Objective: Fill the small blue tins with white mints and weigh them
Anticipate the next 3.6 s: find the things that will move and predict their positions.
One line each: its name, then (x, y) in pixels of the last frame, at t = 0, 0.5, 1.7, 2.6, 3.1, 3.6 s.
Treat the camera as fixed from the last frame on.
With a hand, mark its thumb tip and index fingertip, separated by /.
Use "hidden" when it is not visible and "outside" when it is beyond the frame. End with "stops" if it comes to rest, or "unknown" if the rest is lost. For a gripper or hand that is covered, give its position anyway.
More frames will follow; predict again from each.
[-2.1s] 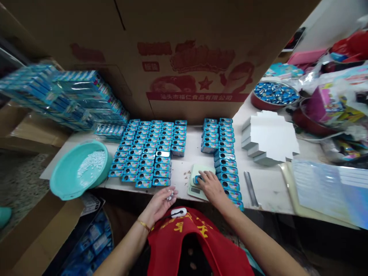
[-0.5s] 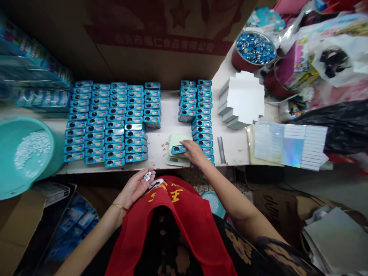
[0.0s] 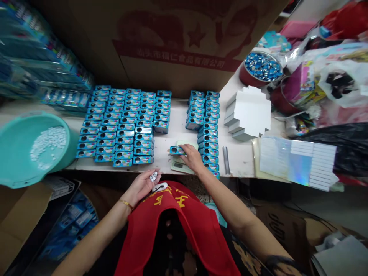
small blue tin: (178, 150) (160, 130) stops
small blue tin: (194, 121) (188, 126) (188, 152) stops
handful of white mints: (154, 176) (140, 179) (147, 178) (162, 170) (180, 155) (174, 159)
left hand: (154, 172)/(157, 169) (142, 174)/(144, 170) (147, 175)/(150, 170) (166, 170)/(169, 162) (183, 158)/(185, 151) (176, 155)/(178, 152)
right hand: (181, 155)/(178, 146) (180, 128)/(178, 123) (199, 153)/(197, 148) (167, 171)/(162, 164) (182, 155)/(180, 154) (182, 161)/(177, 156)

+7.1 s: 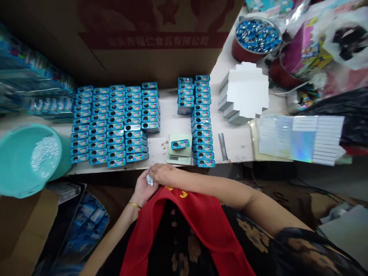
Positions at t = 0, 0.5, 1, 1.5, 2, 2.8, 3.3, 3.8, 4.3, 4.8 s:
handful of white mints: (150, 180) (157, 175) (151, 176) (153, 179) (152, 182) (157, 168) (157, 185) (155, 185) (148, 183) (154, 182)
left hand: (152, 169)/(157, 163) (160, 167)/(161, 165) (151, 169)/(156, 164) (153, 172)/(157, 167) (154, 174)/(156, 171) (159, 162)/(163, 158) (161, 177)/(164, 173) (159, 179)/(164, 173) (150, 177)/(156, 171) (158, 176)/(162, 170)
right hand: (156, 175)/(154, 177) (163, 174)/(160, 175) (177, 145)/(174, 144) (166, 166)/(162, 164) (158, 181)/(157, 180) (175, 151)/(173, 150) (163, 180)/(159, 175) (161, 182)/(161, 180) (184, 148)/(183, 133) (159, 176)/(157, 174)

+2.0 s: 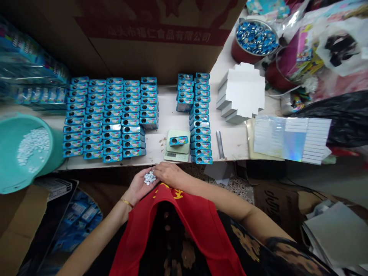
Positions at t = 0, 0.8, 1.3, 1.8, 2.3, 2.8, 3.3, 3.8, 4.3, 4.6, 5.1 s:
small blue tin: (178, 140) (178, 140) (178, 140) (178, 140) (178, 140) (177, 140) (176, 141) (147, 128) stops
small blue tin: (185, 102) (185, 102) (185, 102) (185, 102) (185, 102) (185, 102) (185, 102) (185, 102) (176, 110) (170, 140) (176, 138)
handful of white mints: (149, 178) (156, 163) (155, 180) (154, 180) (146, 178) (152, 177) (151, 173) (131, 178) (132, 178) (140, 170) (142, 177)
left hand: (152, 170)/(154, 167) (157, 157)/(162, 153) (159, 173)/(163, 168) (157, 174)/(162, 168) (148, 172)/(154, 166) (157, 172)/(160, 165) (153, 167)/(159, 160) (134, 171)/(137, 162) (134, 171)/(138, 163) (141, 163)/(145, 158) (146, 166)/(147, 165)
right hand: (156, 177)/(155, 176) (174, 146)/(172, 145) (161, 175)/(158, 170) (159, 178)/(159, 175) (183, 144)/(182, 129) (157, 171)/(155, 169) (179, 145)/(176, 136) (153, 129)/(151, 122) (182, 111)/(181, 112) (177, 140)/(174, 140) (147, 177)/(146, 175)

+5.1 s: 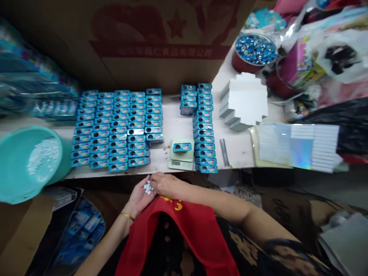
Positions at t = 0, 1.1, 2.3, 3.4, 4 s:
handful of white mints: (148, 187) (160, 175) (162, 175) (154, 177) (140, 184)
left hand: (152, 176)/(154, 175) (161, 168)/(167, 164) (162, 168)/(165, 165) (156, 170)/(157, 170) (142, 177)/(144, 173)
right hand: (153, 187)/(152, 185) (180, 148)/(176, 147) (171, 169)/(166, 166) (186, 150)/(183, 146) (187, 152)/(185, 141)

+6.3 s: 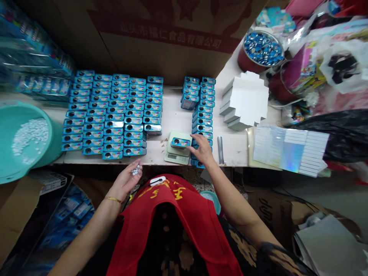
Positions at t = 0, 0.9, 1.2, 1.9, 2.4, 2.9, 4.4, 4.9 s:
small blue tin: (181, 143) (172, 151) (174, 149) (166, 151) (173, 147) (181, 144) (179, 144) (150, 135)
handful of white mints: (137, 170) (158, 157) (159, 157) (155, 158) (157, 157) (140, 164) (126, 171) (120, 175)
left hand: (138, 165)/(139, 159) (159, 150)/(162, 150) (160, 150)/(163, 149) (156, 149)/(157, 150) (157, 150)/(160, 150) (140, 159)/(143, 156) (127, 168)/(128, 162) (122, 171)/(123, 164)
right hand: (188, 146)/(189, 136) (177, 156)/(171, 144) (177, 155)/(172, 145) (169, 157)/(162, 150) (177, 152)/(175, 142) (191, 145)/(192, 134) (181, 149)/(180, 140) (157, 135)/(156, 128)

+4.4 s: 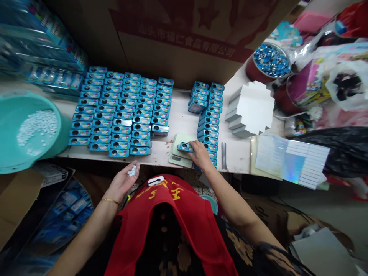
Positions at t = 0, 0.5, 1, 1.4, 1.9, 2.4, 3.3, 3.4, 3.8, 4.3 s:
small blue tin: (186, 147) (158, 136) stops
small blue tin: (197, 103) (197, 103) (191, 112) (184, 144) (188, 143) stops
handful of white mints: (132, 170) (126, 174) (130, 175) (144, 166) (144, 171) (154, 167) (170, 149) (168, 150) (162, 163) (154, 175)
left hand: (133, 167)/(135, 161) (128, 169)/(129, 162) (132, 170)/(132, 163) (145, 162)/(146, 156) (145, 167)/(147, 160) (154, 164)/(158, 157) (173, 144)/(175, 140) (170, 146)/(173, 142) (163, 154)/(168, 151) (157, 164)/(160, 162)
right hand: (188, 152)/(188, 143) (165, 136)/(165, 129) (198, 113)/(194, 112) (186, 147)/(183, 144) (203, 144)/(202, 140) (180, 160)/(177, 152) (186, 143)/(181, 140) (186, 142)/(182, 140) (168, 163)/(163, 159) (158, 174)/(155, 172)

